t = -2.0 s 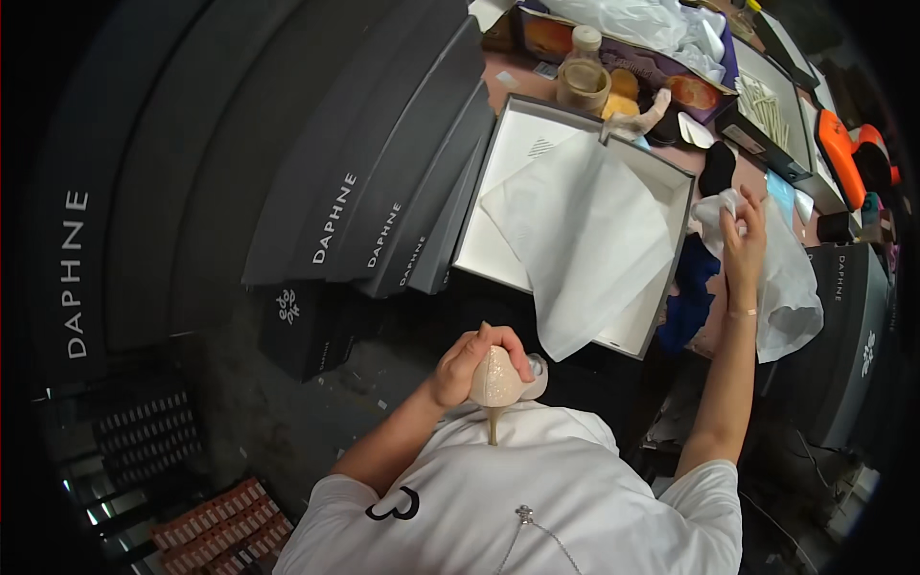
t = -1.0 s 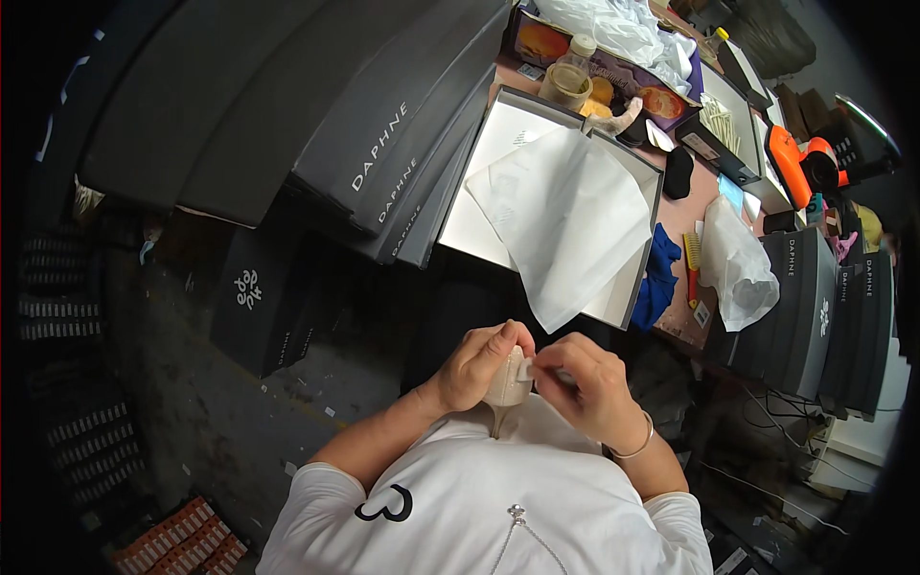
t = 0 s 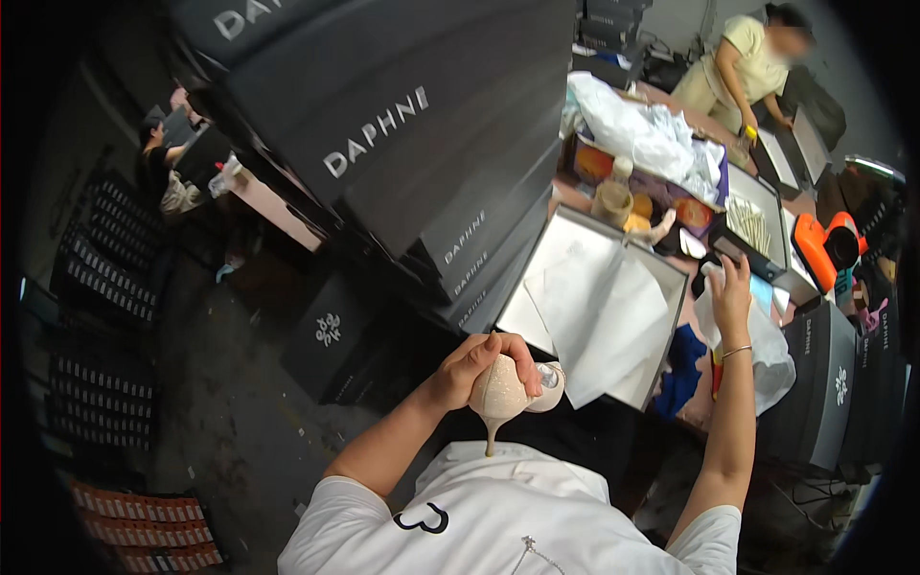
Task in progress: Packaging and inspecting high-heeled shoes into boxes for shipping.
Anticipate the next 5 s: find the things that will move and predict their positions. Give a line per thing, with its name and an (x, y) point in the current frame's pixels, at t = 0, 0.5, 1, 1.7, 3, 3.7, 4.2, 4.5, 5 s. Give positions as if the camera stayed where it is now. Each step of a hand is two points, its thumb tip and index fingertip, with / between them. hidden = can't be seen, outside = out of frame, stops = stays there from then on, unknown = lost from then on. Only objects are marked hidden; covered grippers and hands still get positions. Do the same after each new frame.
beige glittery high-heeled shoe: (503, 391) (608, 338) (549, 347) (588, 373) (559, 384) (564, 374) (563, 371) (564, 368) (574, 368)
white cleaning cloth: (712, 295) (690, 295) stops
left hand: (490, 335)/(523, 380) (579, 340)/(602, 295) (543, 360)/(544, 308) (591, 413)/(608, 334) (567, 402)/(581, 361) (575, 389)/(582, 354) (574, 386)/(581, 353) (575, 382)/(582, 351) (584, 379)/(596, 353)
right hand: (711, 271)/(722, 258) (588, 369)/(614, 326) (550, 388)/(578, 349) (548, 400)/(605, 337) (652, 352)/(653, 340) (688, 293)/(694, 282) (654, 278)/(659, 271) (631, 264)/(635, 271) (639, 251)/(638, 254)

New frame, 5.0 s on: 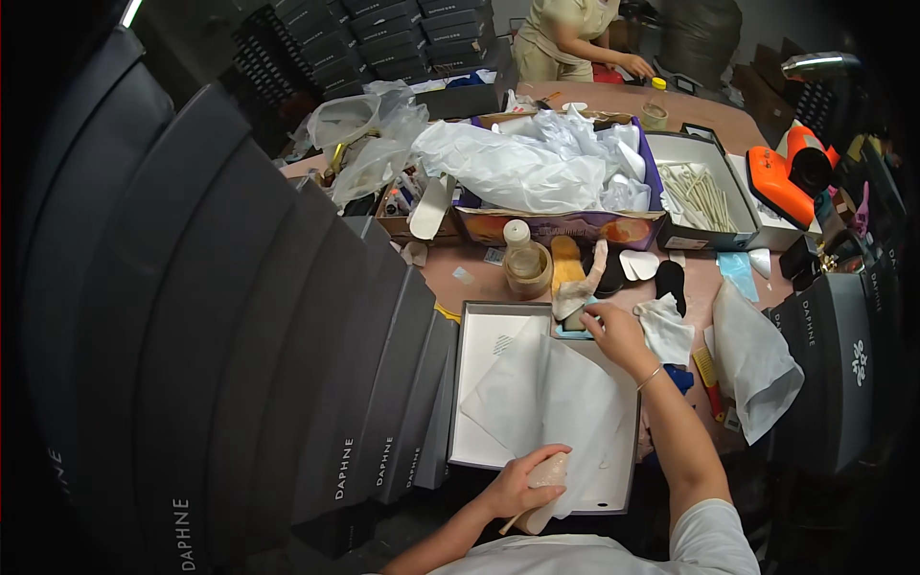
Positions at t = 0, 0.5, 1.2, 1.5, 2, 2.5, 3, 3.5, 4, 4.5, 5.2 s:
beige glittery high-heeled shoe: (545, 479) (548, 480) (534, 477) (538, 494) (538, 505) (538, 510) (546, 523) (538, 521) (534, 518) (533, 519) (524, 499)
stained off-white rag: (414, 254) (414, 254) (505, 298) (654, 416) (638, 418) (648, 422) (591, 496) (573, 508) (596, 517) (575, 510) (518, 234)
open shoe box with white interior: (545, 407) (545, 407) (545, 407) (545, 407) (541, 396) (545, 388) (550, 399) stops
left hand: (557, 489)/(565, 451) (558, 498)/(570, 456) (546, 487)/(553, 449) (548, 502)/(553, 465) (557, 518)/(559, 478) (553, 523)/(556, 482) (538, 501)/(555, 470) (530, 494)/(548, 487) (522, 487)/(541, 480) (520, 489)/(548, 488) (511, 474)/(537, 471)
right hand: (582, 311)/(584, 311) (438, 285)/(434, 283) (543, 317)/(541, 299) (686, 431)/(689, 420) (605, 367)/(609, 368) (619, 370)/(619, 368) (598, 487)/(598, 483) (571, 511)/(565, 483) (610, 511)/(616, 511) (567, 477)/(565, 470) (512, 227)/(512, 221)

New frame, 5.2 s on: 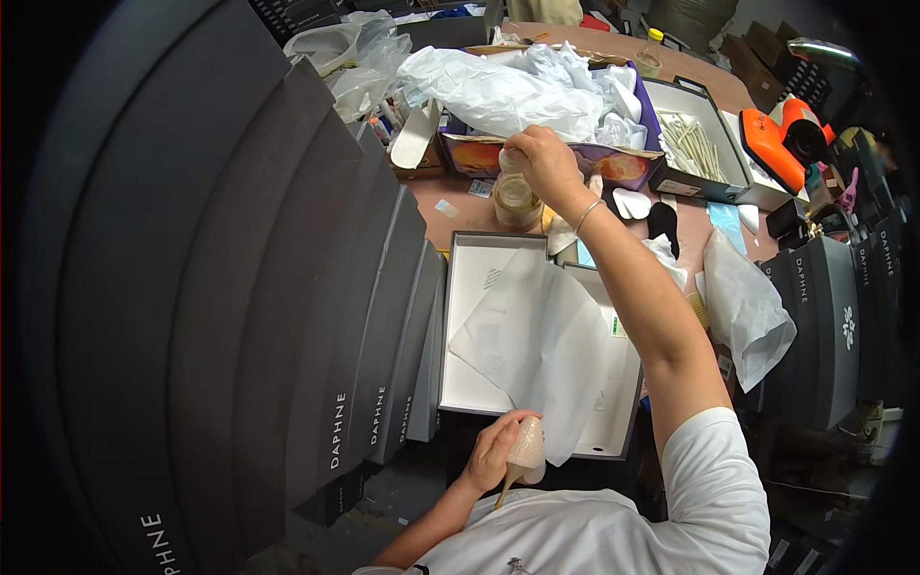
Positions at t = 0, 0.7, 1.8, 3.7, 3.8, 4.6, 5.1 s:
beige glittery high-heeled shoe: (526, 447) (528, 464) (551, 500) (558, 503) (549, 506) (555, 513) (561, 510)
stained off-white rag: (517, 161) (632, 204) (585, 512) hidden (580, 509) (564, 533) (565, 535)
clear plastic bottle with white cap: (513, 187) (586, 174) (513, 185) stops
left hand: (512, 420)/(536, 416) (526, 445)/(546, 431) (537, 482)/(555, 473) (544, 489)/(558, 472) (535, 495)/(548, 479) (545, 502)/(561, 488) (552, 501)/(564, 488)
right hand: (511, 153)/(511, 148) (629, 170)/(646, 167) (580, 508)/(582, 500) (581, 506)/(586, 500) (572, 510)/(577, 504) (560, 533)/(563, 527) (566, 527)/(570, 522)

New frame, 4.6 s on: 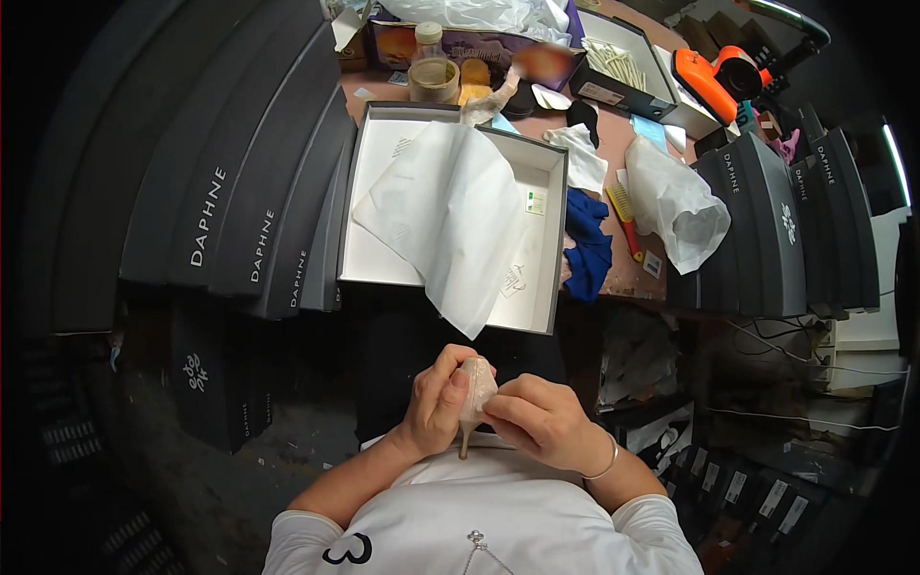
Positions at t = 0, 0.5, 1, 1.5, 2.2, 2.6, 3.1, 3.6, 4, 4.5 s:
stained off-white rag: (490, 417) (492, 421) (494, 424) (503, 416) (515, 404) (518, 393) (525, 377) (514, 388) (505, 397) (494, 408)
right hand: (485, 420)/(488, 406) (492, 410)/(495, 396) (499, 421)/(499, 408) (500, 414)/(499, 398) (508, 407)/(513, 393) (503, 396)/(504, 385) (518, 382)/(522, 372) (491, 407)/(485, 392) (499, 414)/(493, 398) (505, 419)/(496, 404)

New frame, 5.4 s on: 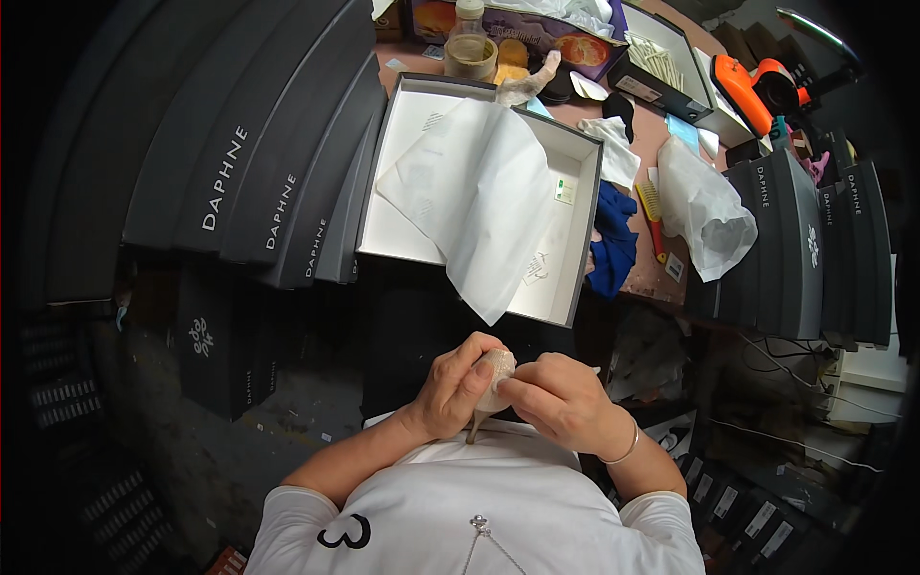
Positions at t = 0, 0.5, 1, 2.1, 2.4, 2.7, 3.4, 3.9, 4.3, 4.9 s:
beige glittery high-heeled shoe: (494, 382) (494, 381) (494, 383) (406, 356) (398, 363) (434, 367) (470, 368) (458, 363) stops
stained off-white rag: (518, 388) (523, 382) (506, 390) (499, 376) (489, 387) (507, 391) (506, 364) hidden hidden hidden
left hand: (485, 362)/(503, 355) (485, 360)/(501, 354) (487, 362)/(503, 353) (391, 327)/(428, 321) (385, 328)/(422, 324) (442, 321)/(461, 332) (482, 334)/(487, 340) (465, 326)/(475, 333) stops
right hand: (517, 407)/(509, 392) (530, 398)/(523, 386) (512, 404)/(506, 391) (506, 400)/(505, 390) (494, 413)/(492, 408) (510, 392)/(514, 387) (513, 375)/(520, 362) (517, 339)/(525, 327) (488, 376)/(493, 362) (493, 389)/(494, 377)

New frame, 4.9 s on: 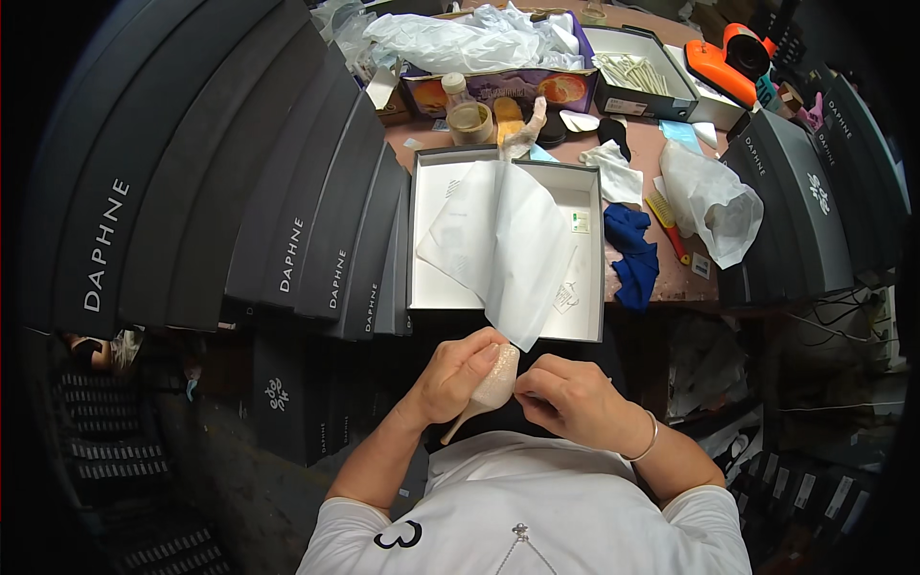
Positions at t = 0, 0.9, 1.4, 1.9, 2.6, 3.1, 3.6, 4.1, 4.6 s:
beige glittery high-heeled shoe: (494, 382) (474, 368) (462, 357) (461, 354) (450, 351) (485, 413) (464, 341) (455, 334) (652, 275)
stained off-white rag: hidden (510, 399) (529, 392) (417, 142) (409, 136) stops
left hand: (494, 351)/(508, 358) (468, 337)/(489, 348) (464, 325)/(479, 327) (457, 319)/(475, 323) (413, 309)/(457, 298) (390, 363)/(415, 342) (403, 305)/(442, 281) (447, 312)/(385, 277) (550, 347)/(535, 296)
right hand: (527, 400)/(523, 387) (517, 409)/(513, 398) (526, 387)/(517, 375) (415, 127)/(400, 105) (487, 368)/(485, 288) (483, 462)/(473, 379) (495, 456)/(490, 385) (494, 418)/(473, 362) (637, 370)/(655, 308)

